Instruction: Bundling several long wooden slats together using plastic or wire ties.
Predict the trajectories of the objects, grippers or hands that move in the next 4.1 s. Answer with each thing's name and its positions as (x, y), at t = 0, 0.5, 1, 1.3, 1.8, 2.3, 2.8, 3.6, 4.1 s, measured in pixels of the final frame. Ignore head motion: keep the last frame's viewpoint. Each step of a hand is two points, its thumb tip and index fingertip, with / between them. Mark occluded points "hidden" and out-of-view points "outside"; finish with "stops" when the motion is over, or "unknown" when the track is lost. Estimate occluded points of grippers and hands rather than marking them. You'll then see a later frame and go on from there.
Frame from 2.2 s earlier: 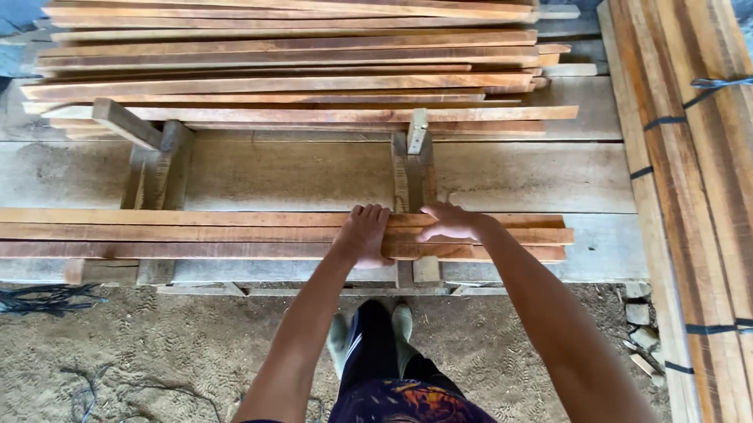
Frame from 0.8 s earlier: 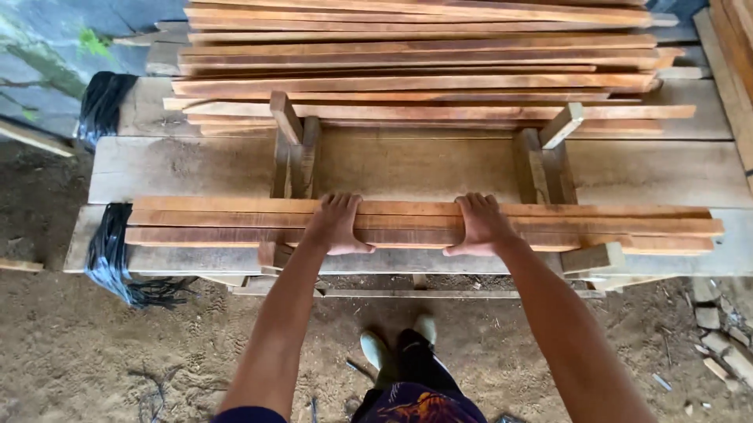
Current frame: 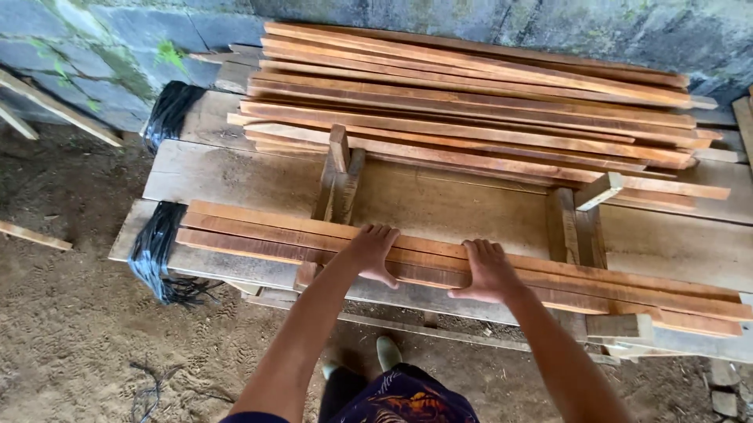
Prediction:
bundle of long wooden slats: (453, 266) (434, 268) (401, 267) (392, 265) (392, 264) (390, 259) (394, 263) (393, 261) (389, 257)
left hand: (397, 289)/(396, 236) (279, 233)/(273, 229) (250, 224)/(244, 220) (247, 226)/(244, 216) (162, 180)/(189, 175) (174, 190)/(195, 184) (234, 218)/(229, 208) (240, 214)/(235, 215) (233, 219)/(237, 209)
right hand: (451, 296)/(463, 247) (353, 264)/(377, 240) (320, 239)/(341, 239) (320, 240)/(336, 233) (246, 221)/(276, 221) (238, 222)/(265, 220) (250, 218)/(270, 221) stops

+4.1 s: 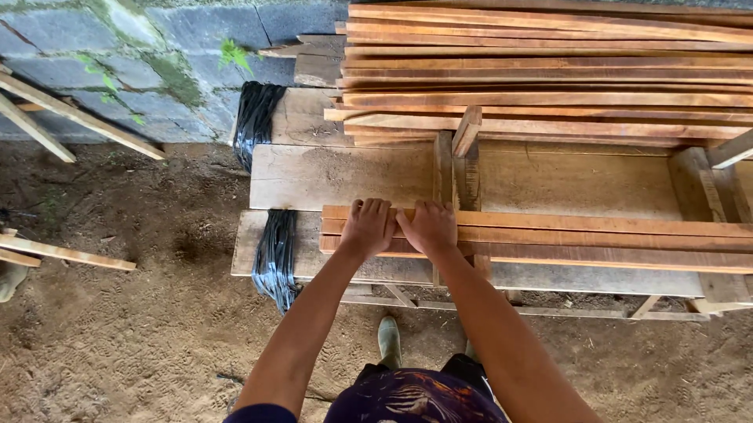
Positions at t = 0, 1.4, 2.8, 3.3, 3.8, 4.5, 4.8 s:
bundle of long wooden slats: (598, 240) (598, 243) (599, 244) (603, 240) (600, 245) (599, 244) (612, 248)
black plastic tie strip: hidden hidden hidden hidden hidden (332, 208) (454, 167)
left hand: (395, 219)/(392, 208) (404, 222)/(380, 221) (388, 211)/(384, 215) (275, 232)/(275, 233) (278, 250)/(268, 256) (330, 180)/(333, 175) (443, 189)/(445, 172)
right hand: (401, 213)/(419, 214) (504, 218)/(520, 227) (457, 223)/(479, 223) (459, 221)/(480, 223) (457, 220)/(476, 220) (460, 229)/(470, 215) (447, 250)/(445, 221)

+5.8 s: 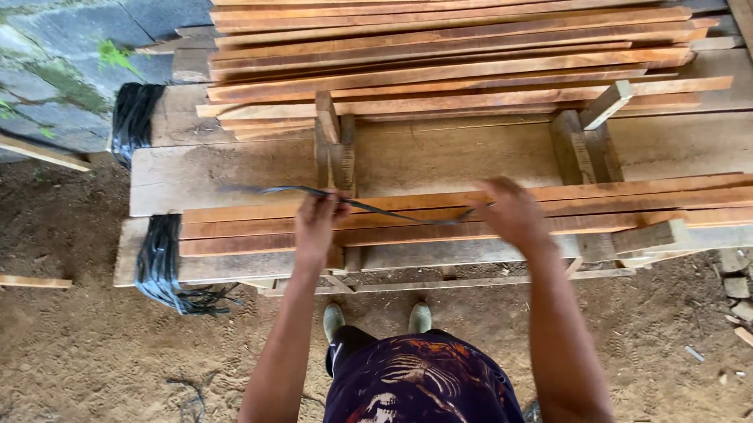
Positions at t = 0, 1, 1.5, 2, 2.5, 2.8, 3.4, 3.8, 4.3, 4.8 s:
black plastic tie strip: (347, 201) (461, 187) (457, 189) (418, 184) (402, 188) (391, 194) (370, 220) (378, 197) (373, 201) (375, 192)
left hand: (330, 194)/(335, 192) (408, 206)/(388, 190) (408, 207)/(388, 188) (411, 285)/(417, 283) (404, 251)/(396, 258) (393, 264)/(392, 258) (373, 259)/(391, 249) (385, 243)/(394, 235) (381, 237)/(389, 244) (371, 167)/(379, 156)
right hand: (477, 204)/(476, 185) (434, 174)/(443, 178) (436, 184)/(437, 189) (409, 189)/(405, 194) (391, 193)/(392, 197) (388, 188)/(384, 186) (360, 194)/(357, 192) (374, 162)/(363, 171) (368, 179)/(359, 175) (376, 174)/(368, 174)

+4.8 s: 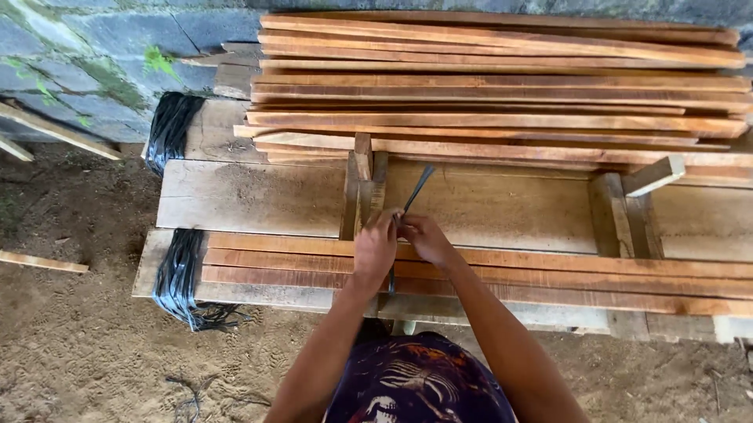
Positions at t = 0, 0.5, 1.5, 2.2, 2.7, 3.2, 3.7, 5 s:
black plastic tie strip: (394, 247) (394, 242) (393, 253) (390, 253) (391, 251) (395, 249) (389, 254) (393, 262)
left hand: (392, 222)/(402, 212) (402, 217)/(396, 215) (401, 233)/(399, 246) (386, 208)/(383, 238) (390, 223)/(391, 230) (393, 225)/(395, 225) (396, 235)/(394, 246) (372, 261)/(377, 267)
right hand: (397, 227)/(388, 226) (412, 217)/(402, 213) (416, 224)/(414, 227) (402, 232)/(394, 221) (401, 236)/(404, 235) (403, 203)/(404, 207) (396, 231)/(400, 230) (404, 233)/(408, 244)

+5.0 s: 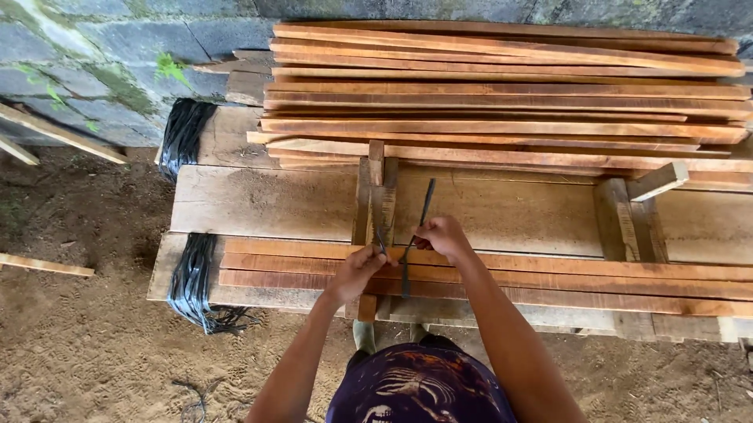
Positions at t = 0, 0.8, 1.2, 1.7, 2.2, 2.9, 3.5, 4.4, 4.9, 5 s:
black plastic tie strip: (406, 256) (401, 239) (398, 239) (400, 238) (399, 237) (403, 252) (405, 256) (404, 267) (407, 258) (408, 258)
left hand: (388, 255)/(392, 261) (393, 221)/(400, 231) (387, 215)/(391, 225) (396, 204)/(403, 204) (387, 211)/(394, 222) (391, 227)/(399, 232) (392, 232)/(399, 243) (410, 235)/(413, 230) (397, 238)/(404, 246) (397, 237)/(400, 246)
right hand: (415, 229)/(420, 239) (407, 194)/(409, 206) (397, 205)/(401, 217) (405, 197)/(407, 213) (413, 189)/(410, 207) (400, 210)/(407, 221) (414, 210)/(414, 217) (415, 204)/(410, 219) (406, 206)/(410, 222) (408, 218)/(407, 230)

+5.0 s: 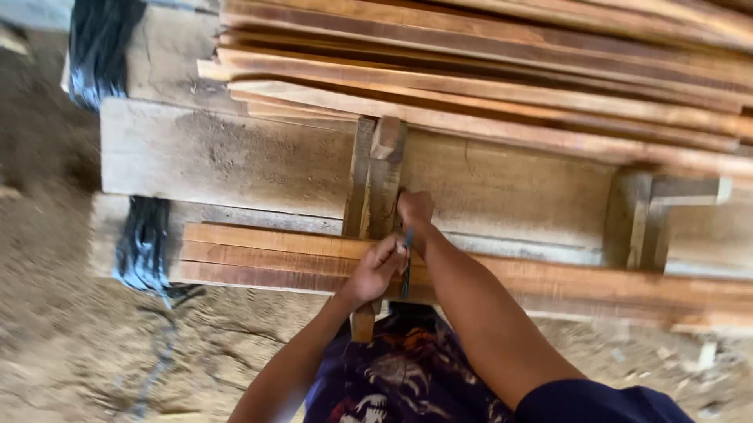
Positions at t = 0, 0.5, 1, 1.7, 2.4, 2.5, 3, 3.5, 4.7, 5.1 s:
black plastic tie strip: (407, 254) (403, 249) (398, 240) (404, 251) (404, 263) (402, 261) (407, 256) (412, 260) (419, 255) (420, 259)
left hand: (403, 247)/(407, 259) (400, 223)/(404, 224) (393, 225)/(399, 235) (398, 240)/(406, 249) (392, 222)/(402, 231) (392, 223)/(400, 230) (412, 245)/(399, 255) (424, 245)/(412, 257) (417, 257)/(409, 250) (416, 262)/(412, 255)
right hand: (405, 195)/(403, 208) (413, 187)/(413, 191) (402, 172)/(400, 186) (412, 181)/(416, 197) (413, 294)/(409, 266) (412, 290)/(405, 261) (408, 284)/(405, 255) (428, 286)/(421, 264) (424, 276)/(429, 262) (427, 276)/(425, 262)

